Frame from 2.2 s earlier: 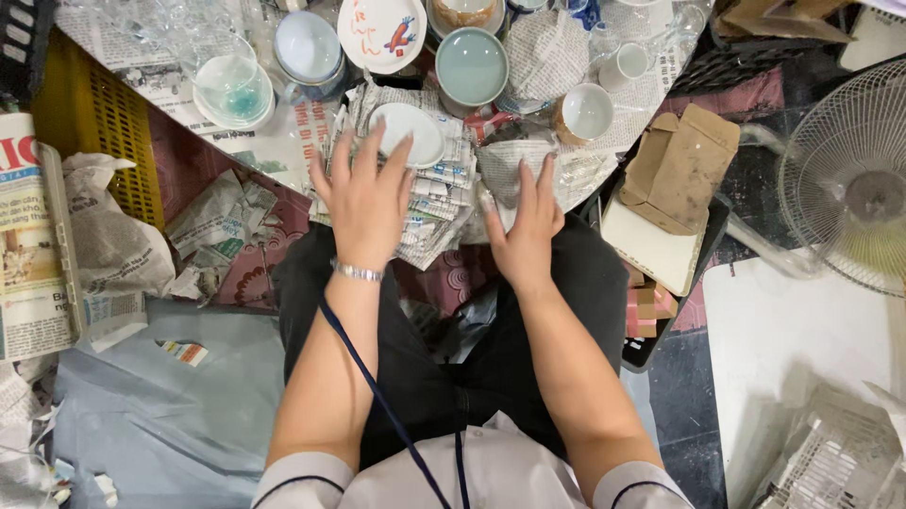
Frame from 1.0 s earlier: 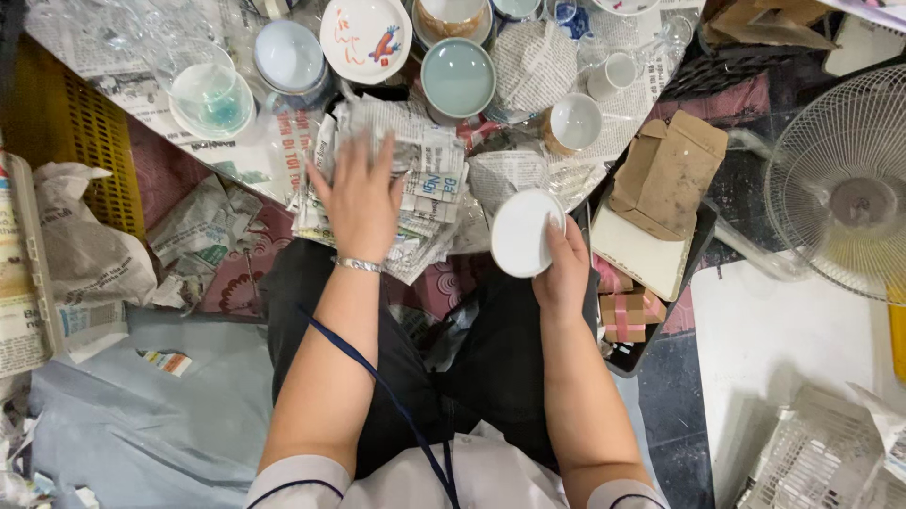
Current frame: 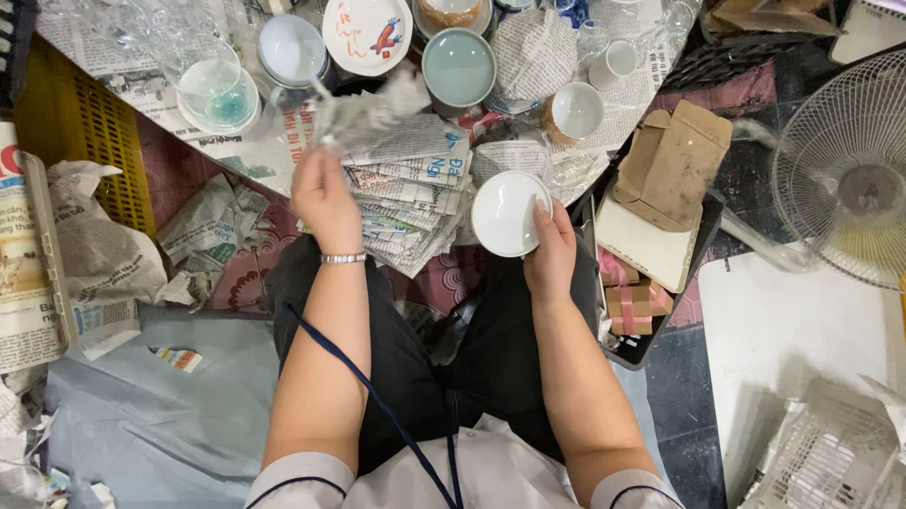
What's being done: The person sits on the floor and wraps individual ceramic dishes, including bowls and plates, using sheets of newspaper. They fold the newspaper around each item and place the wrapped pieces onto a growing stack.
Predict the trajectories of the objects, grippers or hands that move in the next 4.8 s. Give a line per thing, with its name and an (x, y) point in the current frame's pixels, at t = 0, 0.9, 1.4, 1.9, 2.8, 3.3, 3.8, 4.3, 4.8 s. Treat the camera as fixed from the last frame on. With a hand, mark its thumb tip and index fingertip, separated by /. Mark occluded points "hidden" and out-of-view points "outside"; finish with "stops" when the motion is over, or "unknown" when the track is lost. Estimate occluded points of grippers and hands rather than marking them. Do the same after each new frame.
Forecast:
small white ceramic dish: (511, 213) (401, 162) stops
crumpled newspaper sheet with blue lettering: (365, 116) (428, 280) (499, 354) (543, 396) (504, 421) (497, 419) (511, 409) (580, 389) (563, 378)
left hand: (332, 152)/(332, 152) (368, 256)/(368, 249) (503, 399)/(478, 309) (481, 374)/(483, 335) (486, 348)/(454, 306) (481, 363)/(463, 333) (508, 398)/(526, 360) (561, 421)/(587, 365) (559, 422)/(572, 343)
right hand: (542, 208)/(531, 192) (482, 244)/(478, 199) (529, 335)/(533, 332) (581, 351)/(576, 354) (467, 470)/(490, 423) (515, 436)/(522, 372) (546, 414)/(558, 371) (599, 325)/(613, 291) (605, 381)/(606, 396)

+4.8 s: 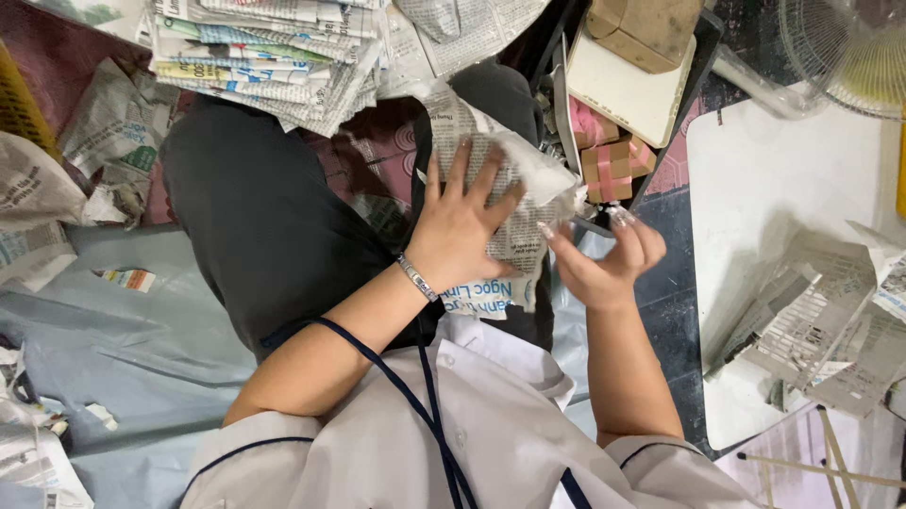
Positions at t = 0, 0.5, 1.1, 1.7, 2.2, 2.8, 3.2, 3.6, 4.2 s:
small white ceramic dish: outside outside outside (512, 232) (510, 228) (509, 223) (486, 219) (493, 214) hidden
crumpled newspaper sheet with blue lettering: (493, 198) (486, 183) (490, 196) (491, 181) (499, 224) (507, 213) (499, 215) (492, 210) (502, 203)
left hand: (513, 276)/(523, 189) (502, 269)/(505, 213) (307, 7)/outside (493, 258)/(518, 238) (483, 254)/(499, 234) (475, 246)/(497, 228) (472, 250)/(490, 233) (453, 313)/(470, 273) (495, 234)/(502, 226)
right hand: (557, 222)/(554, 230) (477, 196)/(492, 149) (467, 207)/(507, 123) (497, 176)/(509, 117) (551, 275)/(541, 271) (524, 313)/(533, 270) (516, 262)/(516, 251) (524, 257)/(510, 249) (499, 270)/(519, 243)

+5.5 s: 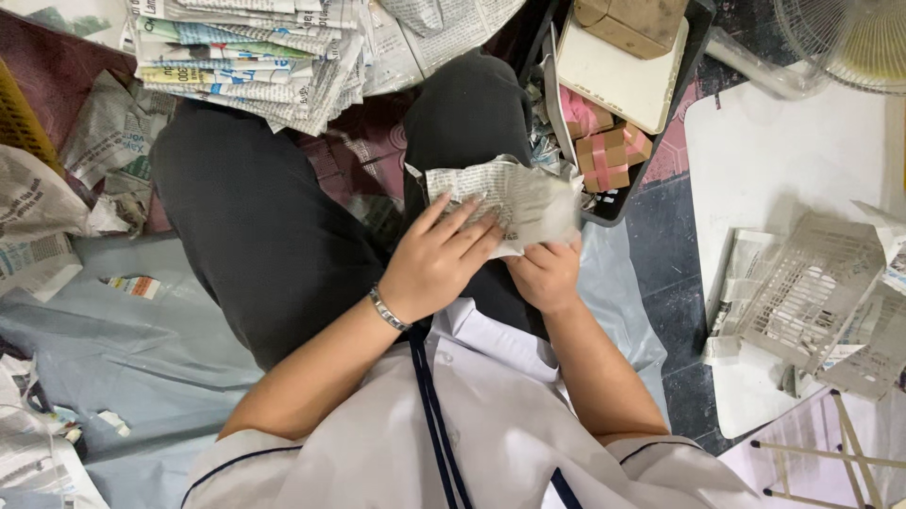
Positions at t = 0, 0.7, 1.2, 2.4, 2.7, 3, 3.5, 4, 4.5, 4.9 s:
crumpled newspaper sheet with blue lettering: (503, 206) (503, 209) (503, 210) (489, 205) (481, 200) (479, 202) (481, 200) (489, 213) (480, 211) (465, 214)
left hand: (492, 254)/(498, 229) (500, 272)/(504, 220) (500, 272)/(503, 222) (488, 265)/(492, 215) (486, 266)/(491, 214) (484, 271)/(492, 221) (481, 264)/(445, 190) (460, 221)/(460, 185) (452, 212)/(423, 160) (444, 211)/(445, 201)
right hand: (507, 254)/(507, 248) (509, 259)/(534, 197) (546, 218)/(563, 168) (522, 191)/(512, 174) (498, 194)/(513, 148) (495, 211)/(504, 182) (525, 194)/(535, 171) (517, 210)/(526, 184) (511, 211)/(521, 194) (480, 218)/(506, 203)

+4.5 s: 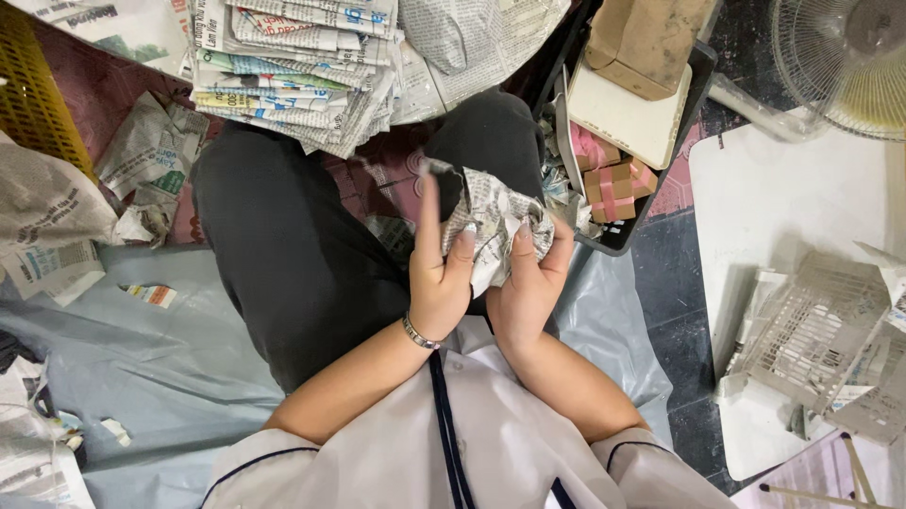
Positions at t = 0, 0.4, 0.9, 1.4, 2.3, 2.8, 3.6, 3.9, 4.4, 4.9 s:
crumpled newspaper sheet with blue lettering: (494, 230) (479, 233) (493, 272) (491, 283) (494, 255) (470, 265) (479, 240) (472, 229) (469, 230) (447, 231)
left hand: (468, 231)/(442, 181) (458, 229)/(460, 220) (479, 252)/(480, 240) (478, 253)/(476, 240) (481, 308)/(452, 225) (486, 310)/(488, 290) (452, 224)/(454, 239) (452, 215)/(448, 213) (414, 219)/(441, 197) (454, 238)/(428, 206)
right hand: (524, 232)/(534, 215) (493, 238)/(519, 224) (486, 274)/(480, 230) (498, 255)/(483, 245) (518, 216)/(505, 200) (501, 240)/(486, 220) (524, 222)/(499, 227) (516, 212)/(504, 236) (518, 201)/(489, 201) (475, 209)/(477, 229)

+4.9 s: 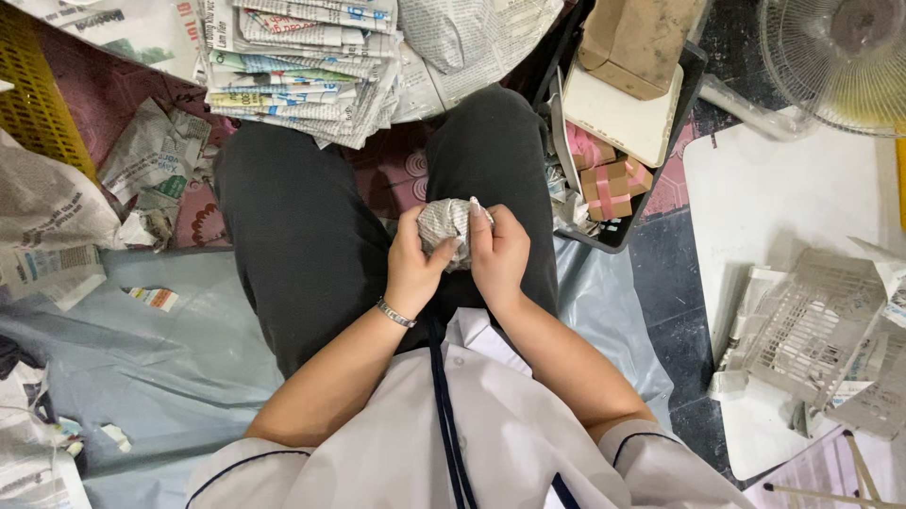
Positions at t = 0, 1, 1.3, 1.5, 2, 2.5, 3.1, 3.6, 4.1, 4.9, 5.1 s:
crumpled newspaper sheet with blue lettering: (447, 230) (453, 242) (449, 237) (450, 238) (449, 239) (449, 240) (449, 233) (450, 187) outside outside outside
left hand: (454, 237)/(428, 206) (435, 229)/(435, 226) (424, 219)/(432, 224) (423, 220)/(432, 225) (414, 218)/(423, 225) (419, 220)/(427, 226) (441, 221)/(426, 215) (432, 169)/(432, 179) (382, 148)/(407, 129) (452, 180)/(467, 160) (456, 190)/(466, 169)
right hand: (474, 208)/(477, 228) (470, 215)/(478, 231) (469, 217)/(471, 222) (478, 216)/(471, 223) (481, 215)/(473, 224) (481, 215)/(472, 223) (455, 225)/(475, 217) (446, 197)/(462, 169) outside outside outside

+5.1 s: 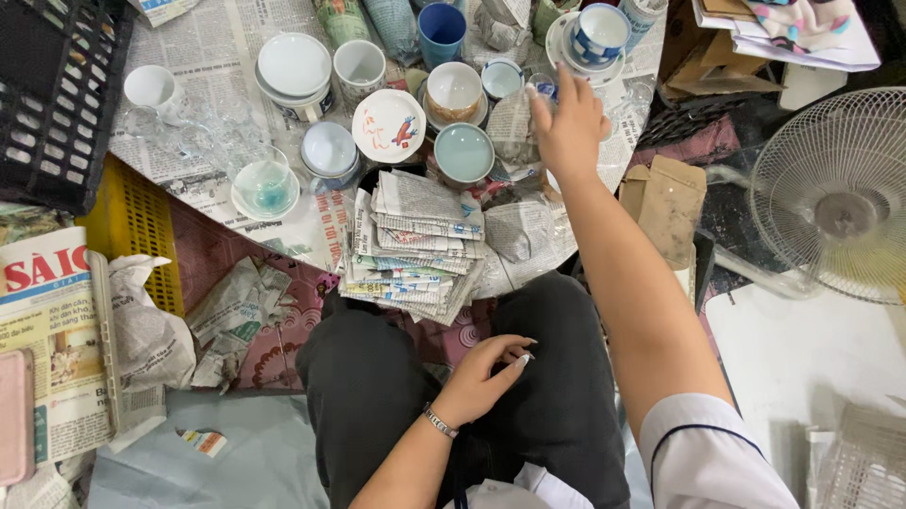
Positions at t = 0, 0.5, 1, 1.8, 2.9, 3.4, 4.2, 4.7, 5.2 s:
folded newspaper sheet with black print: (420, 197) (420, 197) (411, 197) (418, 198) (433, 324) (433, 352) (454, 307) (455, 327) (457, 319)
left hand: (524, 361)/(529, 342) (513, 357)/(515, 343) (527, 366)/(519, 349) (527, 371)/(520, 358) (438, 338)/(437, 335) (433, 347)/(441, 346) (423, 334)/(432, 332) (446, 339)/(427, 329) (457, 345)/(446, 336)
right hand: (532, 97)/(563, 65) (533, 264)/(531, 256) (437, 229)/(442, 194) (451, 224)/(452, 208) (462, 324)/(447, 301) (462, 353)/(438, 325) (513, 267)/(486, 275) (487, 307)/(469, 307) (488, 296)/(463, 295)

